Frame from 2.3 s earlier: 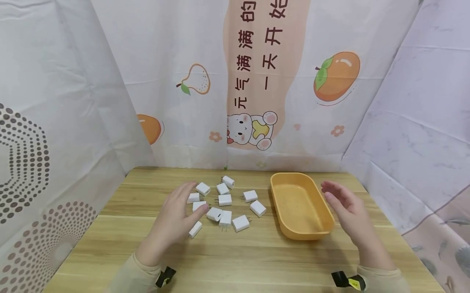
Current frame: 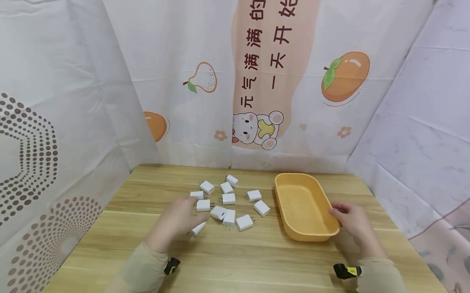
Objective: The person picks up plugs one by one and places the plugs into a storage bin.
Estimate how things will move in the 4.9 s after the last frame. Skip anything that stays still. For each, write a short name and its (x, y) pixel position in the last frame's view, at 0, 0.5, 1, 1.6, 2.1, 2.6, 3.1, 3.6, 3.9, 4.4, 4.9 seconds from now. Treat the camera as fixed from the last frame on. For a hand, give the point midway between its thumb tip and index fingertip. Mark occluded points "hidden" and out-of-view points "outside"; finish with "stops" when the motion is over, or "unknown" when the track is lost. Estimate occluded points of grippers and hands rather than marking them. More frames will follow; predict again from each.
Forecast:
white charger plug: (199, 228) (200, 224) (200, 224) (200, 225) (196, 216) (198, 213) (216, 210) (243, 196) (262, 195) (297, 203) (301, 207)
left hand: (206, 209) (201, 228) (198, 232) (198, 233) (198, 227) (198, 221) (219, 217) (249, 200) (267, 200) (300, 208) (304, 211)

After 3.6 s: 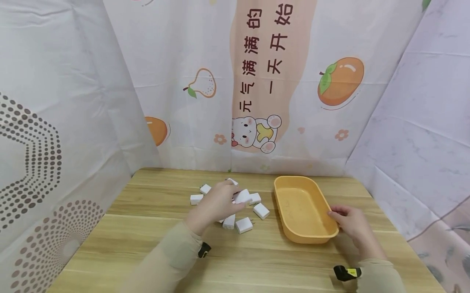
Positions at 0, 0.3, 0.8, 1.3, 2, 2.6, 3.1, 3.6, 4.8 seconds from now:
white charger plug: (242, 198) (260, 197) (295, 205) (299, 208) (299, 217) (297, 226) stops
left hand: (248, 202) (266, 201) (298, 210) (303, 212) (302, 221) (305, 215) (292, 204) (256, 196) (215, 189)

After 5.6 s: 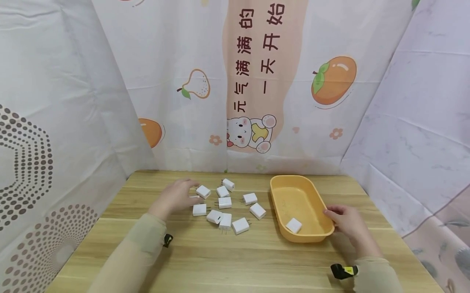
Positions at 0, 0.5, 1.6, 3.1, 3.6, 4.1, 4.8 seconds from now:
white charger plug: (194, 200) (195, 200) (195, 200) (212, 191) (222, 198) (226, 201) (240, 200)
left hand: (204, 193) (198, 196) (195, 203) (216, 195) (226, 203) (230, 206) (243, 205)

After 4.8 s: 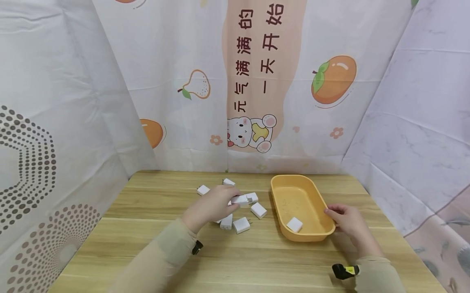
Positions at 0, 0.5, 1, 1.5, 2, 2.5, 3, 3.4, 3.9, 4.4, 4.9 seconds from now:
white charger plug: (240, 199) (255, 196) (272, 193) (284, 194) (291, 202) (294, 209) (295, 212) (292, 218) (292, 212) stops
left hand: (244, 205) (260, 200) (278, 195) (289, 197) (295, 206) (297, 213) (298, 216) (298, 215) (298, 214) (294, 206) (276, 196)

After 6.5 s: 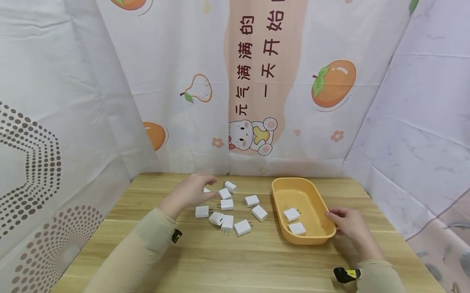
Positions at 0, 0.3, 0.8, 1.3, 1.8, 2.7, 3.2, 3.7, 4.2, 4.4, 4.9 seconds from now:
white charger plug: (202, 212) (202, 212) (202, 212) (204, 212) (206, 211) (205, 211) (205, 211) (206, 204) (206, 196) (209, 195) (220, 189)
left hand: (222, 190) (217, 196) (212, 203) (209, 213) (206, 214) (206, 216) (207, 215) (210, 208) (211, 198) (214, 197) (226, 192)

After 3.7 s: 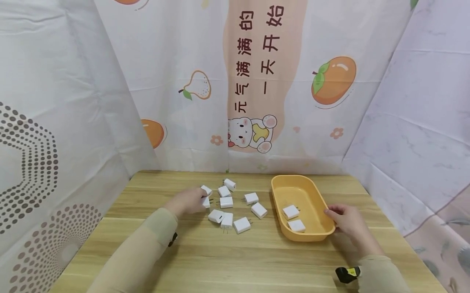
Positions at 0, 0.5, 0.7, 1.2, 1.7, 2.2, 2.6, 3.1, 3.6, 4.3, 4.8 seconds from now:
white charger plug: (206, 202) (206, 194) (208, 193) (220, 187) (250, 184) (277, 191) (294, 200) (299, 205) (289, 220) stops
left hand: (209, 206) (211, 196) (213, 195) (226, 190) (257, 188) (283, 194) (299, 203) (303, 209) (300, 207) (291, 197) (277, 191)

